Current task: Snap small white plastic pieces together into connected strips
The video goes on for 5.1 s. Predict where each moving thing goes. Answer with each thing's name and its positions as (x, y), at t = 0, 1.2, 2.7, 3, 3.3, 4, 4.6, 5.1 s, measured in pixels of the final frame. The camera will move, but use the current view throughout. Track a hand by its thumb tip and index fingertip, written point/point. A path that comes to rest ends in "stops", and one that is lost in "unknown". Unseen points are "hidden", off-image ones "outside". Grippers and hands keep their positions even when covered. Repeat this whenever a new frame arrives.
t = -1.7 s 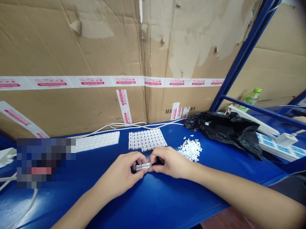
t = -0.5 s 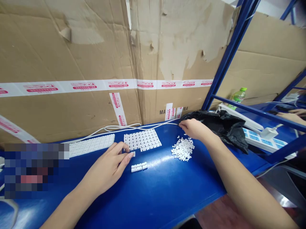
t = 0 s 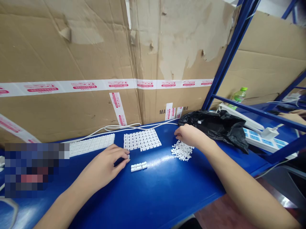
small white plastic block: (129, 156) (127, 150) (141, 160) (141, 161) (141, 162) (136, 157) (138, 158) (140, 160)
left hand: (129, 160)/(130, 161) (131, 152)/(131, 145) (144, 164)/(145, 158) (146, 166)/(145, 160) (144, 167)/(145, 163) (138, 160)/(141, 158) (140, 162)/(142, 155) (143, 163)/(146, 161)
right hand: (179, 137)/(175, 138) (173, 141)/(166, 144) (149, 163)/(142, 162) (149, 163)/(143, 164) (148, 164)/(144, 163) (163, 136)/(162, 136) (171, 143)/(169, 146) (161, 149)/(161, 148)

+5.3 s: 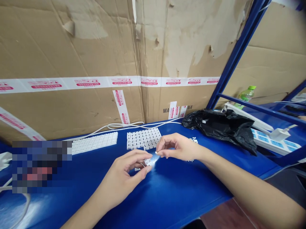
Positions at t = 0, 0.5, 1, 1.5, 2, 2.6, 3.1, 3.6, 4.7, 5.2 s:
small white plastic block: (148, 162) (148, 160) (148, 162) (150, 168) (150, 167) (159, 159) (155, 162) stops
left hand: (150, 166)/(155, 161) (150, 166)/(148, 150) (151, 165)/(148, 148) (153, 173)/(149, 150) (153, 173)/(152, 152) (143, 165)/(147, 159) (146, 169)/(150, 162) (146, 166)/(150, 163) (134, 152)/(140, 157) (134, 157)/(135, 159)
right hand: (159, 156)/(159, 154) (155, 160)/(151, 161) (156, 162)/(150, 164) (152, 175)/(145, 170) (151, 170)/(147, 167) (158, 166)/(159, 160) (156, 168)/(153, 164) (152, 168)/(150, 164) (182, 134)/(189, 136) (180, 146)/(182, 143)

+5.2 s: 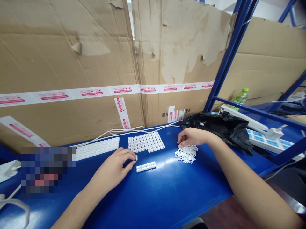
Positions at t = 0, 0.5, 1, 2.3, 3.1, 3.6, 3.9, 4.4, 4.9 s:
small white plastic block: (136, 158) (136, 160) (133, 155) (144, 160) (146, 160) (146, 162) (146, 163) (145, 161) (146, 164)
left hand: (135, 160)/(137, 163) (134, 161)/(136, 162) (134, 157)/(132, 153) (147, 164)/(148, 160) (147, 164)/(149, 157) (147, 167)/(150, 160) (147, 166)/(149, 164) (145, 163)/(149, 160) (146, 167)/(148, 157)
right hand: (179, 148)/(181, 146) (181, 142)/(180, 145) (173, 147)/(172, 147) (153, 163)/(153, 160) (152, 161)/(151, 162) (152, 162)/(151, 163) (151, 164)/(151, 166) (151, 162)/(147, 162) (149, 164)/(147, 164)

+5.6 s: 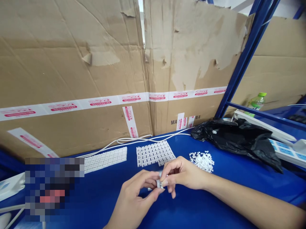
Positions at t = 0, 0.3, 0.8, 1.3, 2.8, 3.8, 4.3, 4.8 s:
small white plastic block: (159, 184) (158, 184) (159, 184) (152, 173) (156, 180) (164, 163) (163, 173) (173, 174)
left hand: (159, 187)/(162, 179) (158, 187)/(161, 178) (158, 187)/(161, 182) (152, 175)/(154, 174) (156, 183)/(161, 181) (157, 183)/(160, 174) (160, 196)/(168, 179) (157, 189)/(161, 177)
right hand: (163, 187)/(161, 183) (164, 186)/(161, 182) (161, 185)/(161, 180) (165, 161)/(163, 160) (162, 183)/(161, 180) (166, 167)/(160, 161) (165, 178)/(162, 173) (176, 181)/(173, 175)

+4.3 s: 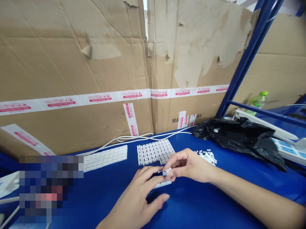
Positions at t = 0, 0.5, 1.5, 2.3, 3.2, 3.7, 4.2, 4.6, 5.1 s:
short strip of white plastic pieces: (162, 184) (160, 183) (159, 181) (160, 182) (155, 184) (149, 187) (152, 186) stops
small white plastic block: (166, 172) (176, 172) (169, 177) (169, 178) (167, 180) (160, 181) (161, 181) hidden hidden
small white plastic block: hidden hidden hidden hidden hidden (165, 160) (165, 171) (162, 173) (151, 171)
left hand: (163, 195)/(171, 177) (160, 188)/(163, 176) (156, 185)/(162, 179) (154, 180)/(156, 179) (146, 169)/(151, 172) (144, 169)/(149, 173) (145, 169)/(150, 173) (152, 177)/(156, 165) (152, 175)/(153, 169)
right hand: (168, 176)/(164, 171) (179, 179)/(176, 174) (166, 186)/(161, 182) (163, 193)/(160, 182) (168, 172)/(161, 169) (173, 162)/(163, 163) (170, 175)/(162, 172) (168, 179)/(165, 180) (177, 157)/(173, 147)

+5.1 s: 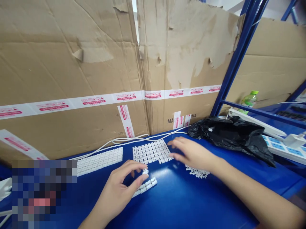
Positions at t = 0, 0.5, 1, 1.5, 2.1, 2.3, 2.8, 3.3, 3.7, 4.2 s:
pile of tiny white plastic pieces: (197, 170) (198, 162) (187, 153) (178, 142) (181, 143) stops
right hand: (171, 157)/(168, 148) (194, 173)/(191, 145) (178, 159)/(177, 145) (172, 146)/(169, 139) (179, 143)/(178, 139) (178, 143)/(178, 143) (180, 139)/(179, 139) (179, 143)/(178, 141) (180, 138)/(180, 139) (179, 133)/(179, 132)

